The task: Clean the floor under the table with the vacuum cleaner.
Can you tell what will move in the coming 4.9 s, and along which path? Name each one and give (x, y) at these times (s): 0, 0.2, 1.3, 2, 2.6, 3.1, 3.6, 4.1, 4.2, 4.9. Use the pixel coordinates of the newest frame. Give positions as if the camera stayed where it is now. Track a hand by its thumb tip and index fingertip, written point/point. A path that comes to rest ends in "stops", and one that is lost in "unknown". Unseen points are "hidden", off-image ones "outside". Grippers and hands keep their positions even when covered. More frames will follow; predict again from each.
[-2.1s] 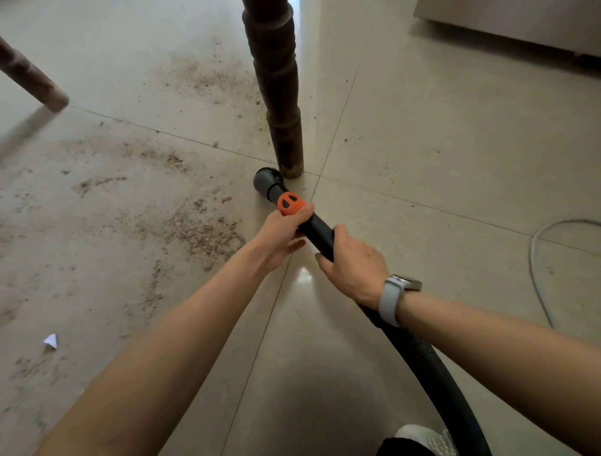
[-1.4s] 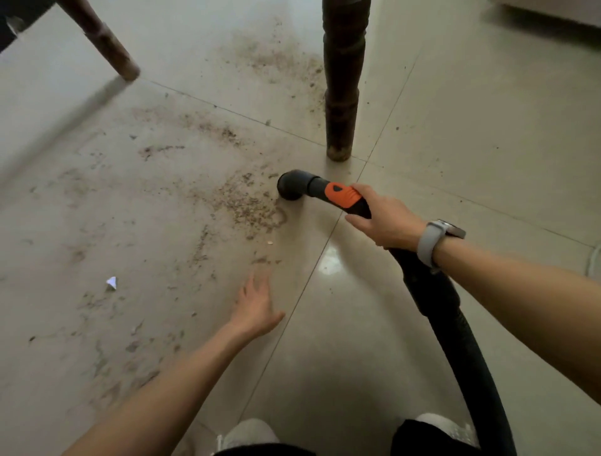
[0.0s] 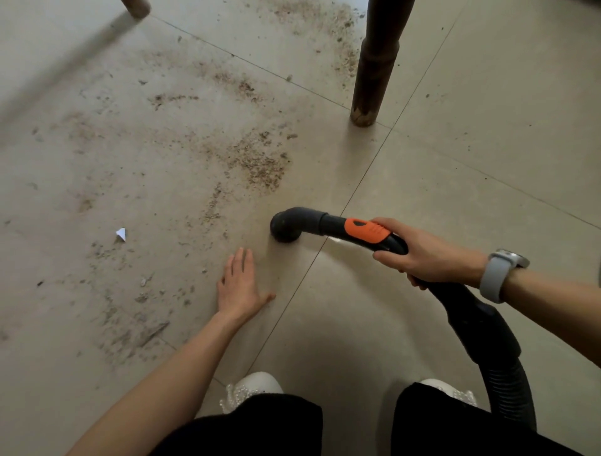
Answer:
black vacuum hose with orange-trimmed handle and nozzle: (393, 244) (377, 271) (342, 154) (393, 131) (361, 153) (386, 193) (318, 229) (238, 205) (241, 220) (276, 264)
left hand: (273, 289)/(242, 246) (245, 288)/(214, 254) (241, 248)/(227, 230) (341, 156)/(329, 161) (343, 134)/(304, 140) (365, 171)/(312, 176) (293, 216)/(249, 231) (214, 196)/(199, 211) (219, 211)/(201, 226) (245, 263)/(211, 300)
right hand: (372, 255)/(362, 225) (359, 283)/(346, 250) (326, 165)/(331, 150) (388, 147)/(395, 139) (362, 170)/(366, 163) (382, 209)/(390, 199) (324, 244)/(330, 231) (249, 214)/(250, 201) (255, 233)/(255, 220) (282, 281)/(282, 270)

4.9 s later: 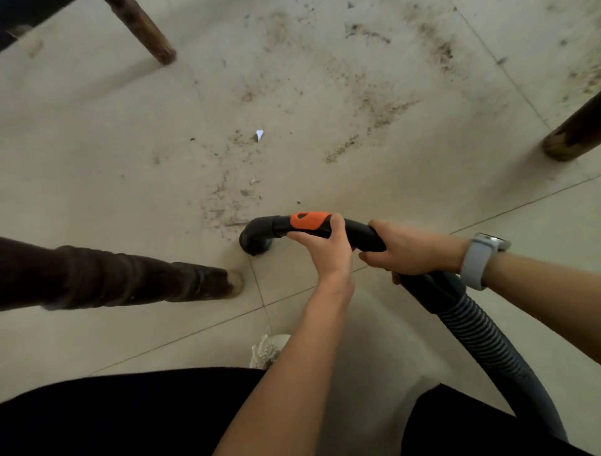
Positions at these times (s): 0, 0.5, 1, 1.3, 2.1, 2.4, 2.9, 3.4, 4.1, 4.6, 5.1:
black vacuum hose with orange-trimmed handle and nozzle: (362, 236) (334, 215) (302, 221) (291, 202) (262, 232) (277, 240) (296, 213) (335, 198) (339, 190) (342, 187) (274, 190)
left hand: (337, 218)/(292, 228) (314, 197)/(275, 205) (283, 205)/(252, 215) (273, 185)/(248, 189) (231, 212)/(214, 221) (234, 212)/(209, 219) (264, 185)/(227, 196) (314, 182)/(277, 176) (307, 266)/(267, 245) (306, 266)/(267, 245) (292, 276)/(266, 248)
right hand: (358, 254)/(364, 245) (332, 231)/(341, 222) (301, 233)/(310, 225) (291, 215)/(299, 205) (256, 252)/(263, 240) (280, 273)/(287, 255) (299, 243)/(309, 219) (328, 217)/(329, 212) (342, 210)/(345, 199) (342, 208)/(344, 197) (285, 204)/(287, 195)

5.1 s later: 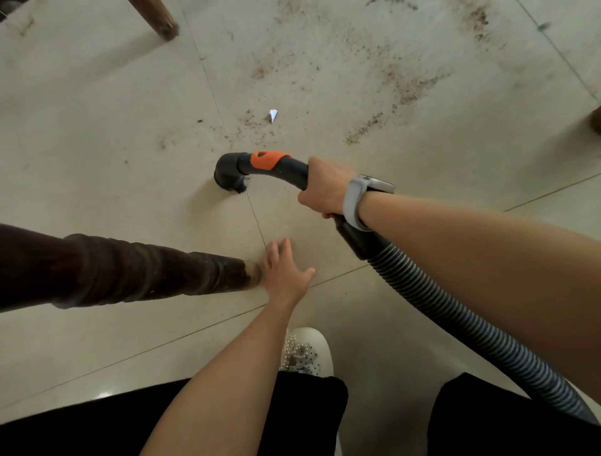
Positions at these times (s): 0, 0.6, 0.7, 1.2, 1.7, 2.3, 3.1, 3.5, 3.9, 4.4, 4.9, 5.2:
black vacuum hose with orange-trimmed handle and nozzle: (297, 173) (403, 163) (416, 178) (476, 213) (366, 217) (423, 200) (361, 224) (371, 200) (418, 239) (492, 206) (455, 176) (500, 147)
left hand: (311, 265)/(283, 237) (312, 265)/(282, 236) (313, 265)/(283, 235) (311, 273)/(296, 240) (287, 277)/(276, 254) (281, 274)/(273, 258) (291, 281)/(274, 264) (289, 275)/(278, 263) (276, 288)/(270, 271) (319, 274)/(288, 252) (339, 271)/(309, 224) (340, 271)/(311, 220)
right hand: (309, 188)/(309, 178) (403, 185)/(406, 174) (418, 201)/(420, 190) (476, 236)/(476, 224) (374, 232)/(373, 221) (423, 222)/(422, 211) (370, 241)/(370, 230) (381, 219)/(380, 208) (424, 259)/(420, 247) (490, 232)/(486, 220) (440, 187)/(453, 187) (481, 157)/(496, 155)

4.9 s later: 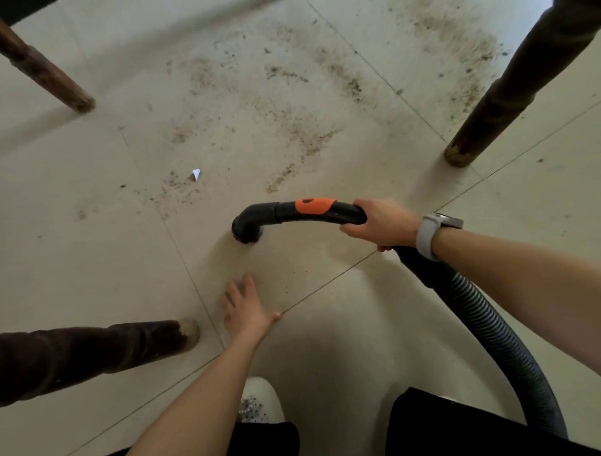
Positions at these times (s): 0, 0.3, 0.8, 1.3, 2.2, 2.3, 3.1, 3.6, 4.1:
black vacuum hose with orange-trimmed handle and nozzle: (350, 213) (378, 187) (383, 170) (350, 205) (425, 178) (460, 171) (444, 136) (423, 98) (422, 123)
left hand: (278, 312)/(244, 271) (279, 311)/(246, 267) (279, 311)/(246, 269) (299, 287)/(263, 248) (320, 267)/(275, 233) (321, 267)/(275, 233) (319, 267)/(279, 229) (316, 265)/(278, 228) (305, 261)/(284, 222)
right hand: (341, 224)/(351, 222) (366, 196)/(378, 192) (380, 172)/(395, 163) (349, 223)/(352, 212) (416, 197)/(423, 182) (449, 192)/(461, 175) (426, 153)/(437, 147) (412, 116)/(416, 112) (408, 146)/(413, 142)

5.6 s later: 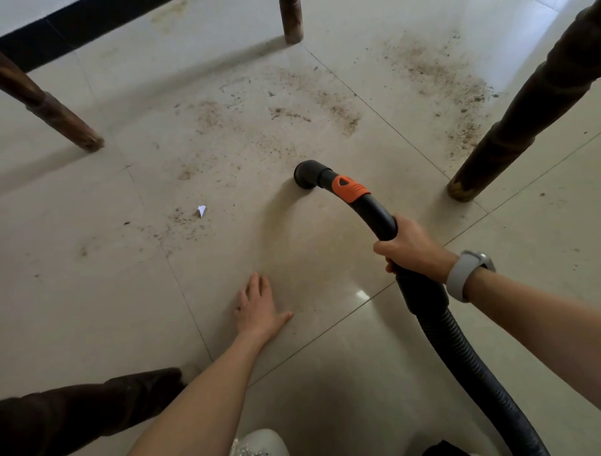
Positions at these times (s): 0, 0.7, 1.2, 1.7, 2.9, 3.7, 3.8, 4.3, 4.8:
black vacuum hose with orange-trimmed handle and nozzle: (380, 220) (278, 270) (205, 256) (240, 239) (424, 162) (371, 172) (365, 177) (321, 207) (386, 205)
left hand: (291, 308)/(260, 273) (252, 309)/(236, 299) (247, 320)/(223, 299) (254, 320)/(230, 296) (312, 311)/(283, 268) stops
right hand: (371, 248)/(373, 231) (289, 282)/(291, 266) (225, 261)/(223, 249) (262, 245)/(259, 237) (416, 184)/(426, 175) (359, 197)/(364, 191) (354, 200)/(359, 194) (319, 230)/(322, 222) (376, 227)/(382, 215)

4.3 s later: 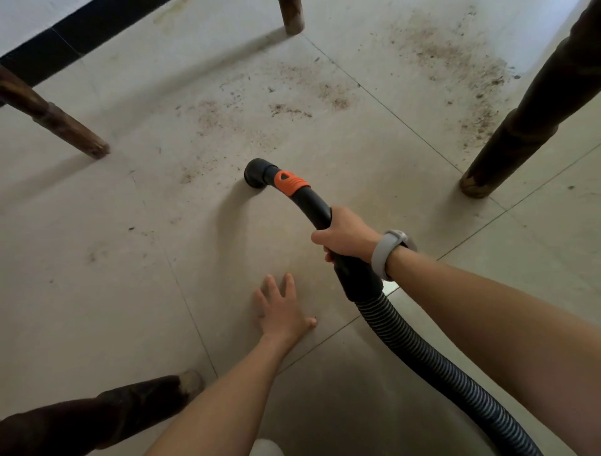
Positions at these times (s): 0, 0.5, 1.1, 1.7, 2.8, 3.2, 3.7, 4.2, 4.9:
black vacuum hose with orange-trimmed handle and nozzle: (317, 211) (387, 206) (362, 283) (368, 321) (256, 285) (319, 207) (261, 164) (241, 260) (212, 296)
left hand: (315, 317)/(284, 271) (315, 317)/(284, 271) (275, 315)/(261, 290) (267, 326)/(255, 296) (214, 235)/(219, 247) (248, 158)/(257, 172) (183, 150)/(192, 162) (162, 223)/(176, 230) (167, 264)/(171, 274)
right hand: (316, 235)/(320, 226) (376, 231)/(384, 217) (363, 310)/(365, 293) (380, 347)/(383, 332) (262, 333)/(268, 291) (401, 269)/(406, 251) (354, 191)/(376, 167) (310, 307)/(321, 279) (250, 338)/(258, 303)

